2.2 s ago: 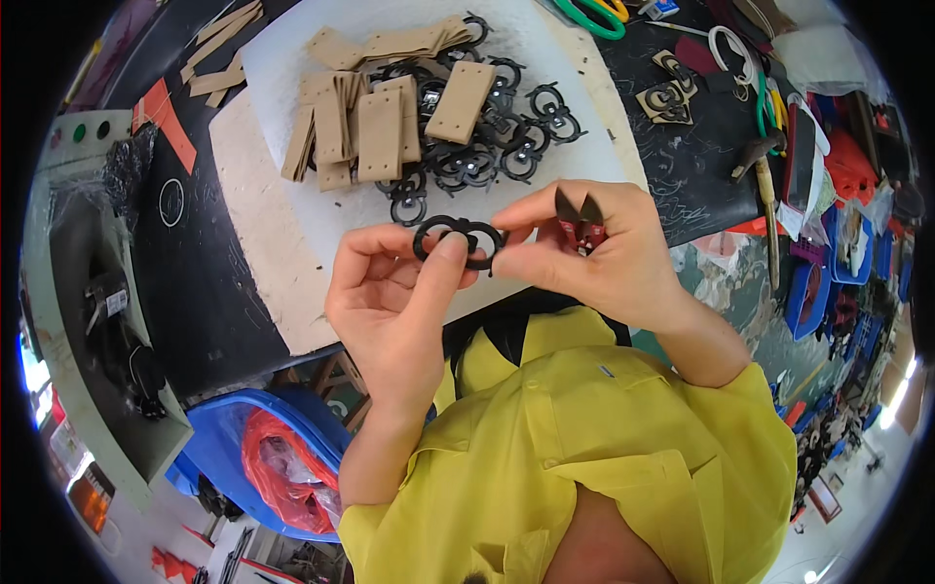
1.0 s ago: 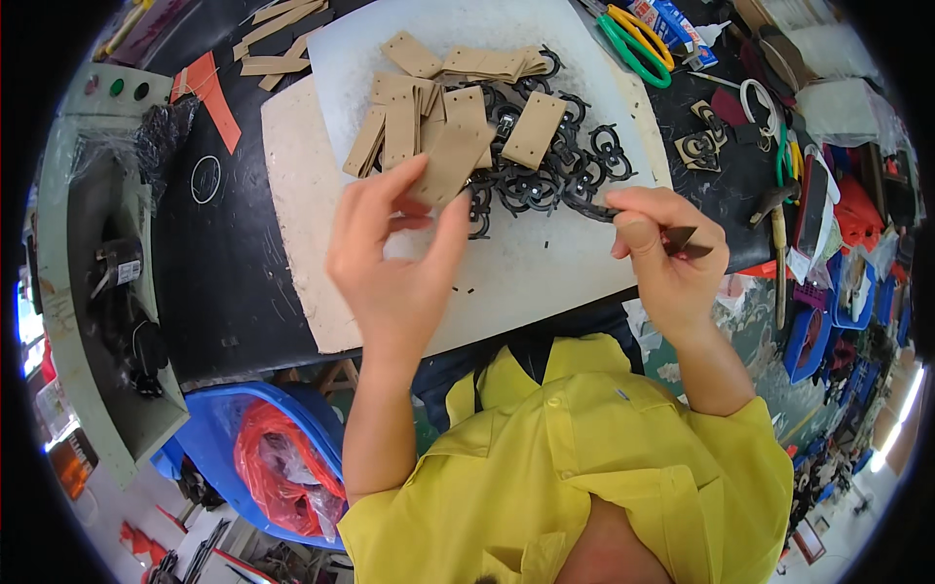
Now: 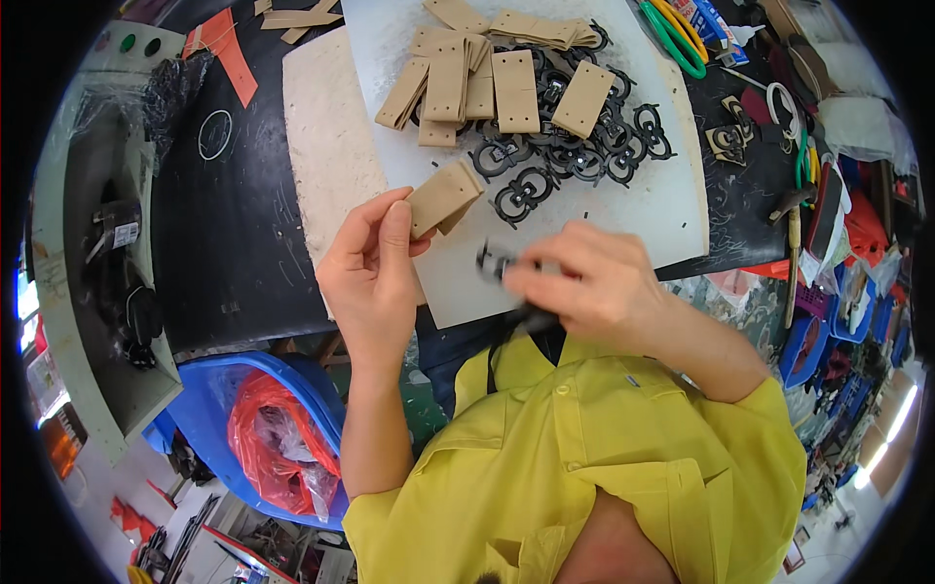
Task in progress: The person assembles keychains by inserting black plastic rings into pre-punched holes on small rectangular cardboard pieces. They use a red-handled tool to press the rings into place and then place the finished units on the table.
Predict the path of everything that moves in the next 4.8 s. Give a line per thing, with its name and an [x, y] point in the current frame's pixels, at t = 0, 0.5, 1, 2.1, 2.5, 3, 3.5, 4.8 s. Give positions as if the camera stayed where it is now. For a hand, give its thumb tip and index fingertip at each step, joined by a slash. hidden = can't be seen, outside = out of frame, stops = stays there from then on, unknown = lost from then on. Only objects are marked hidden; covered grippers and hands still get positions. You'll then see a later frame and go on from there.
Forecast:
red-handled thread snips: [526, 320] [567, 239] [538, 244] [628, 266] [620, 286] [613, 262] [637, 259] [588, 261]
black double-ring buckle: [507, 267] [500, 238] [496, 226] [534, 287] [540, 286] [532, 276] [519, 234] hidden
tan punched strip: [443, 196] [486, 239] [466, 260] [533, 255] [535, 264] [527, 256] [533, 256] [511, 293]
tan punched strip: [456, 216] [496, 262] [478, 233] [494, 222] stops
left hand: [401, 206]/[409, 198] [442, 253]/[451, 244] [417, 272]/[423, 259] [497, 293]/[485, 241] [508, 288]/[510, 260] [519, 288]/[501, 235] [503, 286]/[495, 236] [504, 276]/[499, 261]
right hand: [554, 300]/[522, 296] [527, 254]/[524, 233] [541, 237]/[520, 212] [552, 287]/[562, 264] [548, 293]/[565, 266] [545, 297]/[565, 275] [564, 274]/[568, 226] [583, 275]/[576, 250]

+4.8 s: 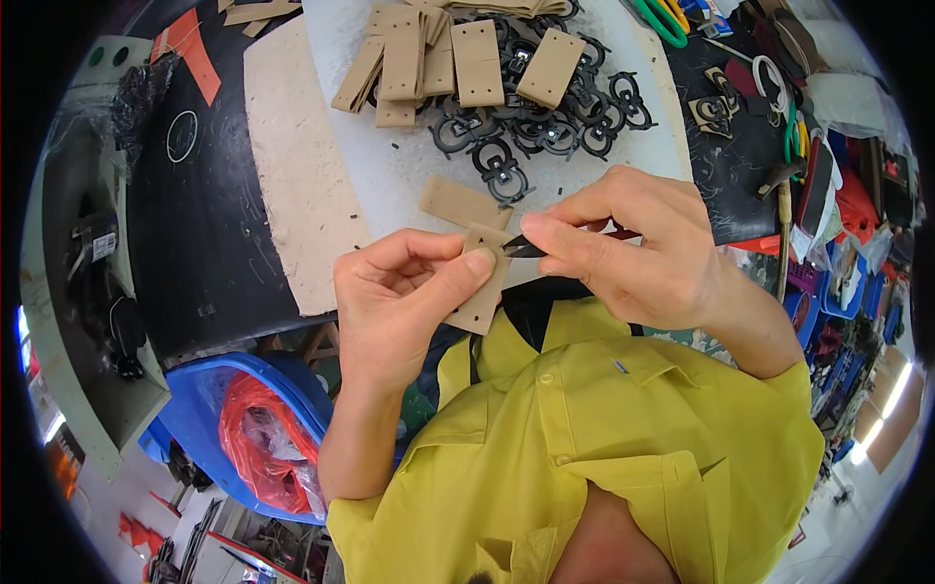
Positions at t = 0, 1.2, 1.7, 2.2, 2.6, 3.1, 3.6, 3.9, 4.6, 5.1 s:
red-handled thread snips: [562, 239] [559, 276] [581, 198] [601, 196] [582, 234] [558, 236] [562, 231] [647, 174] [630, 217] [767, 121]
black double-ring buckle: hidden hidden hidden hidden hidden hidden [492, 181] [553, 220] [535, 255] hidden
black double-ring buckle: [628, 99] [628, 99] [628, 99] [628, 99] [628, 99] [628, 99] [628, 99] [628, 99] [628, 99] [650, 109]
tan punched strip: [479, 279] [502, 250] [458, 187] [459, 225] [483, 225] [487, 181] [506, 194] [557, 232] [514, 267] [725, 77]
left hand: [473, 260]/[468, 244] [490, 239]/[479, 226] [442, 199]/[423, 190] [429, 224]/[435, 204] [447, 226]/[452, 206] [434, 207]/[455, 168] [471, 232]/[458, 175] [470, 229]/[475, 178] [492, 219]/[508, 210] [648, 97]/[651, 74]
right hand: [558, 256]/[547, 228] [548, 301]/[551, 285] [509, 216]/[513, 222] [561, 236]/[552, 172] [590, 247]/[586, 218] [561, 234]/[556, 210] [546, 223]/[548, 216] [594, 202]/[576, 215] [582, 230]/[562, 233] [742, 94]/[735, 85]

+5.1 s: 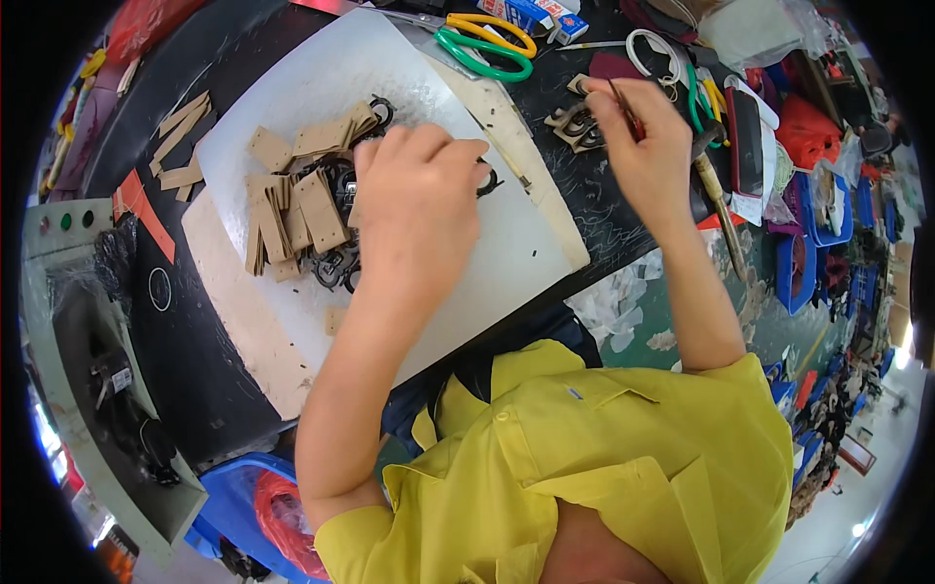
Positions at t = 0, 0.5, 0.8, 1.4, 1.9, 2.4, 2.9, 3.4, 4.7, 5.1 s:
red-handled thread snips: [630, 115] [518, 281] [498, 323] [471, 286] [458, 416] [480, 339] [454, 325] [471, 358] [478, 384] [466, 310]
black double-ring buckle: [484, 177] [416, 266] [412, 289] [387, 317] [397, 365] [420, 340] [400, 360] [417, 368] hidden hidden
tan punched strip: [583, 85] [556, 89] stops
tan punched strip: [337, 320] [337, 320] [337, 320] [337, 320] [337, 320] [351, 335] [370, 350] [382, 363] [386, 353] [397, 374]
left hand: [472, 169]/[466, 147] [406, 258]/[389, 239] [402, 286]/[385, 266] [380, 326]/[357, 321] [387, 370]/[378, 374] [340, 331]/[313, 314] [358, 379]/[350, 350] [367, 367]/[377, 348] [329, 356]/[346, 327] [397, 364]/[392, 341]
right hand: [589, 102]/[584, 94] [464, 265]/[456, 244] [467, 296]/[446, 274] [414, 323]/[421, 296] [458, 376]/[416, 362] [441, 353]/[416, 341] [418, 364]/[403, 350] [419, 371]/[416, 351] [429, 358]/[410, 342] [412, 337]/[413, 327]

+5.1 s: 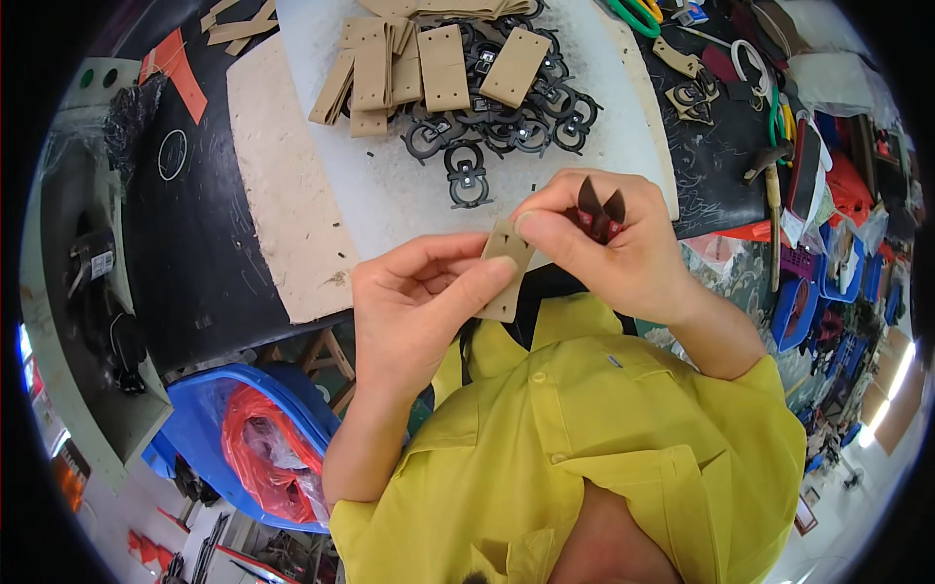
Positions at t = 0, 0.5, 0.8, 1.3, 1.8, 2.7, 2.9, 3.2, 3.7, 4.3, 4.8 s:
red-handled thread snips: [600, 216] [569, 245] [573, 246] [563, 220] [576, 226] [597, 236] [591, 200] [576, 222] [563, 238] [543, 252] [540, 242]
black double-ring buckle: hidden hidden hidden hidden [500, 232] hidden hidden hidden hidden hidden [511, 191]
tan punched strip: [503, 272] [485, 282] [490, 290] [474, 248] [512, 234] [521, 248] [502, 249] [490, 258] [505, 247] [494, 210] [521, 207]
left hand: [492, 264]/[486, 238] [484, 273]/[474, 257] [492, 279]/[482, 265] [467, 243]/[455, 236] [494, 243]/[484, 236] [507, 263]/[498, 232] [496, 250]/[490, 229] [481, 243]/[483, 223] [490, 256]/[488, 236] [458, 218]/[468, 182] [491, 240]/[482, 186]
right hand: [528, 232]/[526, 223] [572, 252]/[550, 234] [578, 256]/[561, 247] [558, 244]/[549, 216] [548, 283]/[543, 268] [539, 232]/[547, 229] [546, 222]/[539, 190] [569, 253]/[548, 208] [577, 256]/[567, 227] [542, 260]/[535, 245] [545, 248]/[549, 226]

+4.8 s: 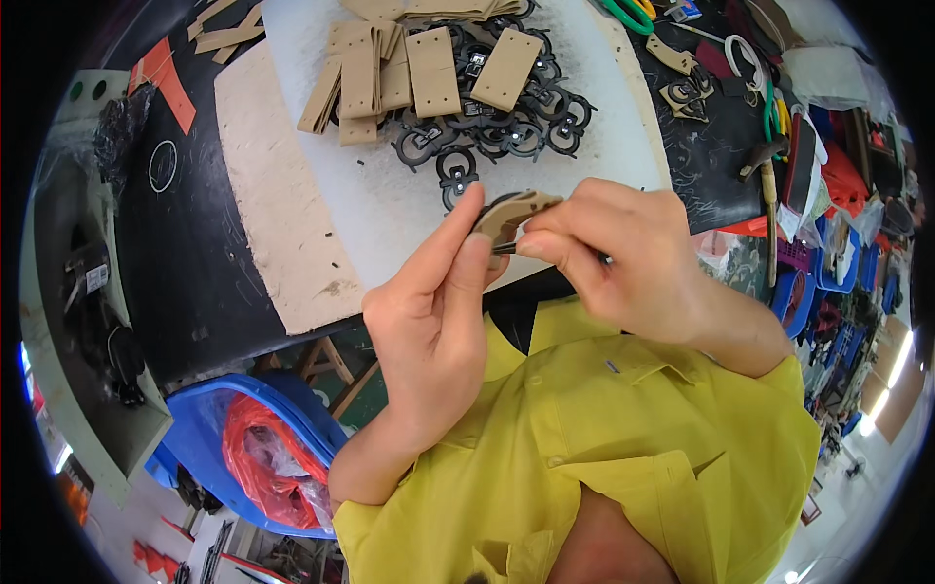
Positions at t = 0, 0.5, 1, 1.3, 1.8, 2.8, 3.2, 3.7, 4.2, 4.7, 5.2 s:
red-handled thread snips: [533, 250] [599, 221] [724, 94] [654, 119] [587, 259] [568, 271] [557, 283] [636, 204] [586, 219] [516, 271] [496, 256]
black double-ring buckle: [459, 177] [459, 177] [459, 177] [466, 190] [471, 223] [466, 219] [491, 209] [560, 148] [491, 189] [432, 257] [433, 252]
tan punched strip: [513, 213] [508, 223] [677, 86] [666, 67] stops
left hand: [484, 249]/[473, 194] [498, 251]/[486, 205] [454, 192]/[420, 184] [462, 208]/[456, 177] [472, 223]/[457, 194] [466, 218]/[443, 197] [497, 212]/[473, 181] [313, 146]/[314, 115] [395, 237]/[370, 222] [376, 223]/[375, 220] [384, 238]/[392, 209]
right hand: [539, 255]/[542, 233] [560, 219]/[535, 184] [711, 87]/[708, 63] [623, 123]/[612, 93] [522, 229]/[521, 199] [521, 238]/[527, 202] [544, 229]/[530, 197] [576, 173]/[572, 144] [526, 212]/[507, 186] [507, 250]/[450, 243] [493, 248]/[450, 236]

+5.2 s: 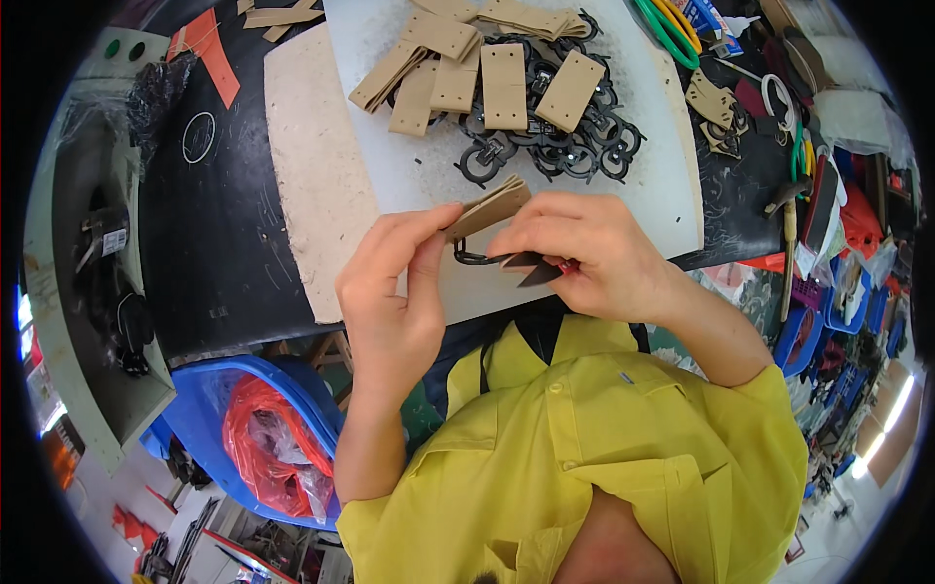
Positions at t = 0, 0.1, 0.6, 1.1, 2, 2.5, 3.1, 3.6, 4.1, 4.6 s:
red-handled thread snips: [544, 267] [558, 253] [571, 227] [566, 264] [587, 232] [558, 326] [615, 253] [630, 262] [601, 241] [601, 256]
black double-ring buckle: [484, 257] [489, 257] [502, 254] [504, 261] [504, 250] [516, 239] [529, 227] [539, 229] hidden hidden
tan punched strip: [486, 209] [489, 213] [495, 229] [493, 239] [495, 228] [514, 241] [522, 258] [532, 256] [531, 283] [500, 277]
left hand: [436, 237]/[448, 209] [438, 241]/[451, 216] [456, 261]/[466, 231] [473, 250]/[480, 221] [491, 261]/[467, 205] [495, 267]/[477, 204] [500, 269]/[493, 226] [536, 272]/[510, 227] [527, 274]/[519, 252] [494, 262]/[490, 257]
right hand: [539, 260]/[503, 243] [530, 260]/[502, 238] [524, 249]/[517, 236] [537, 269]/[521, 245] [532, 270]/[541, 251] [555, 273]/[549, 255] [550, 246]/[554, 226] [568, 230]/[572, 232] [549, 246]/[558, 232] [595, 266]/[587, 230]

